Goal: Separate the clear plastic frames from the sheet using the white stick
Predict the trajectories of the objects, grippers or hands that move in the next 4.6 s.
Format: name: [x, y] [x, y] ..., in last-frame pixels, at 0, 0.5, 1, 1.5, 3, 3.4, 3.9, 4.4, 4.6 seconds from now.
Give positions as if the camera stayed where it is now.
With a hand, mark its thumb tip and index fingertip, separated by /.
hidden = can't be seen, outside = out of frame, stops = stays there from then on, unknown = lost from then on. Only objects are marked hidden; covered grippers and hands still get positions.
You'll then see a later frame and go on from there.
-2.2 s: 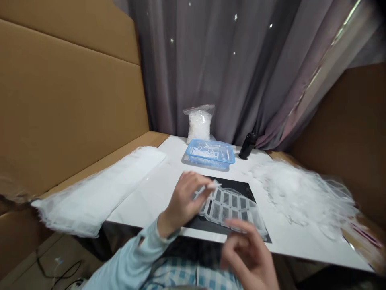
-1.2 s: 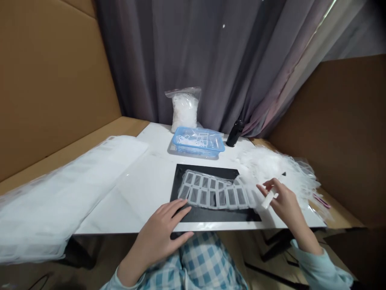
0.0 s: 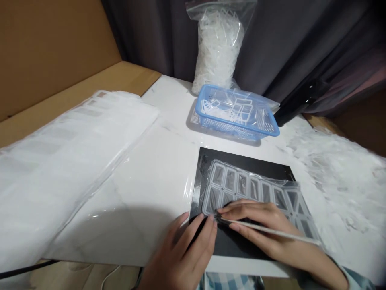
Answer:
white stick: [268, 230] [268, 267] [260, 273] [331, 213] [259, 201] [252, 223] [254, 220] [332, 183] [300, 184]
clear plastic sheet of frames: [256, 200] [260, 207] [262, 209] [255, 206] [257, 204] [260, 205] [267, 207] stops
small clear plastic rectangle: hidden hidden hidden hidden hidden hidden hidden [286, 137] [253, 159]
left hand: [201, 248]/[215, 228] [201, 250]/[215, 232] [204, 246]/[216, 230] [208, 248]/[219, 225] [223, 228]/[222, 196] [232, 228]/[222, 198] [234, 225]/[222, 198] [231, 221]/[225, 198] [228, 219]/[223, 195]
right hand: [233, 226]/[220, 222] [231, 240]/[218, 233] [232, 236]/[219, 226] [284, 176]/[280, 164] [229, 193]/[220, 190] [226, 202]/[217, 199] [233, 191]/[223, 181] [298, 157]/[292, 147] [267, 173]/[258, 171]

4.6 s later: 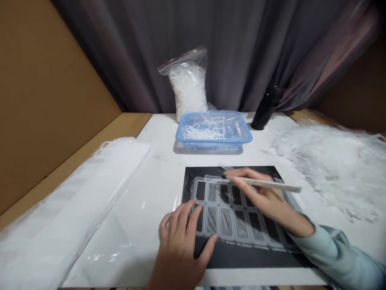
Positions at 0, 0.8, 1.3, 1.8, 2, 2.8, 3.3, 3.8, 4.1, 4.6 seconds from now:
white stick: [263, 184] [244, 224] [250, 219] [287, 171] [271, 181] [258, 271] [247, 287] [265, 236] [256, 218] [252, 239]
small clear plastic rectangle: hidden hidden [214, 190] [219, 171] stops
left hand: [211, 230]/[204, 208] [216, 238]/[216, 214] [218, 237]/[217, 212] [215, 235]/[217, 212] [214, 249]/[214, 228] [203, 266]/[207, 241] [206, 267]/[208, 241] [206, 269]/[209, 240] [206, 269]/[207, 241] [206, 269]/[207, 243]
right hand: [234, 179]/[229, 179] [217, 210]/[210, 213] [228, 191]/[222, 188] [259, 158]/[254, 155] [241, 178]/[236, 179] [219, 247]/[219, 253] [219, 251]/[220, 252] [237, 199]/[233, 202] [226, 222]/[227, 228] [224, 243]/[222, 248]

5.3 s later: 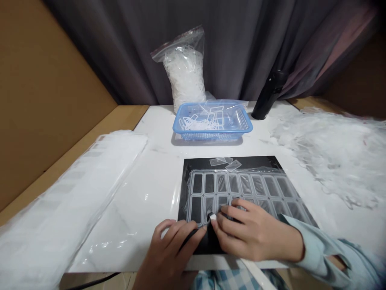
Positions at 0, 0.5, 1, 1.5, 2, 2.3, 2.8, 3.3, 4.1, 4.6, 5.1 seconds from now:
white stick: [251, 267] [257, 244] [261, 207] [259, 188] [285, 160] [267, 176] [262, 195] [252, 195] [262, 167] [266, 166] [253, 170]
small clear plastic rectangle: [210, 209] [209, 204] [213, 188] [221, 171] [232, 154] [216, 187] [219, 219] [223, 234] [233, 187] [235, 184] [231, 182]
thin white plastic frame: hidden hidden hidden [213, 198] [211, 194] [210, 192] [213, 203] [180, 202] [204, 162] [198, 131] hidden
left hand: [201, 250]/[205, 230] [202, 251]/[207, 230] [200, 249]/[207, 230] [197, 247]/[207, 229] [203, 259]/[205, 231] [199, 220]/[202, 202] [203, 205]/[207, 208] [173, 194]/[171, 196] [206, 151]/[201, 158] [199, 141]/[201, 140] [241, 247]/[223, 203]
right hand: [220, 234]/[217, 233] [226, 212]/[216, 208] [231, 190]/[221, 188] [233, 176]/[226, 171] [255, 152]/[251, 154] [242, 177]/[239, 183] [237, 206]/[232, 209] [235, 214]/[233, 216] [243, 171]/[238, 175] [246, 171]/[241, 176] [234, 174]/[233, 183]

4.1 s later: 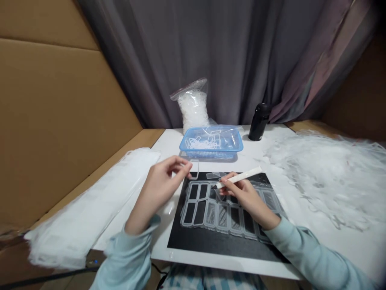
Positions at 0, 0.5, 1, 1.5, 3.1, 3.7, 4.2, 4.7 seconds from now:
white stick: [239, 177] [242, 177] [236, 181] [244, 174] [274, 179] [241, 180] [243, 193] [245, 212]
thin white plastic frame: [192, 169] [193, 149] hidden hidden hidden hidden hidden hidden
small clear plastic rectangle: hidden hidden hidden hidden [234, 155] [221, 174] stops
left hand: [193, 162]/[191, 167] [193, 156]/[196, 156] [226, 252]/[215, 211] [220, 238]/[214, 209] [212, 241]/[216, 224] [216, 237]/[221, 218] [213, 238]/[217, 219] [215, 240]/[220, 219]
right hand: [222, 178]/[224, 184] [224, 178]/[225, 184] [220, 183]/[221, 191] [226, 175]/[225, 180] [251, 164]/[248, 155] [224, 187]/[226, 196] [223, 198]/[220, 203] [230, 195]/[222, 193]

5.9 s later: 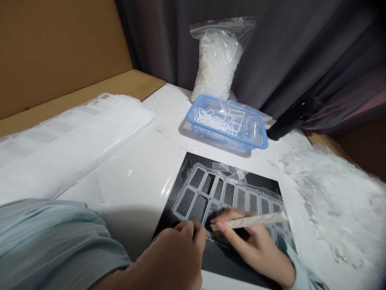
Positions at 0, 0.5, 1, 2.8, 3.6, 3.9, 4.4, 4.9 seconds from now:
white stick: [249, 222] [234, 282] [312, 226] [331, 212] [280, 219] [277, 254] [351, 224] [361, 217]
small clear plastic rectangle: hidden hidden hidden [264, 177] [256, 180] stops
right hand: [220, 226]/[214, 234] [219, 249]/[207, 243] [268, 192]/[261, 181] [277, 186]/[270, 185] [247, 213]/[241, 216] [246, 221]/[234, 215] [302, 187]/[293, 178] [301, 195]/[289, 188]

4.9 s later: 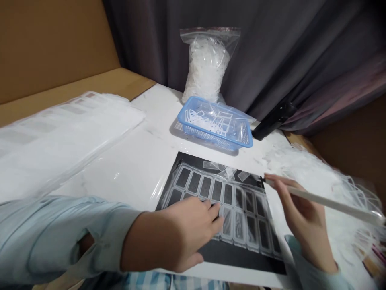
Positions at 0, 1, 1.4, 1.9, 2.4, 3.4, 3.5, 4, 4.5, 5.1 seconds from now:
white stick: [320, 200] [254, 279] [251, 283] [275, 268] [271, 264] [335, 249] [330, 248] [286, 234] [279, 231] [304, 227]
left hand: [205, 260]/[225, 220] [195, 266]/[220, 236] [197, 264]/[219, 233] [197, 263]/[221, 234] [197, 263]/[222, 233] [194, 261]/[221, 236] [193, 261]/[220, 236] [232, 256]/[228, 232] [226, 238]/[234, 220] [223, 237]/[232, 223]
right hand: [278, 186]/[269, 181] [231, 255]/[222, 242] [230, 255]/[219, 238] [242, 246]/[230, 240] [237, 244]/[227, 239] [299, 217]/[294, 202] [289, 215]/[283, 202] [251, 218]/[243, 210] [247, 216]/[238, 211] [275, 202]/[270, 191]

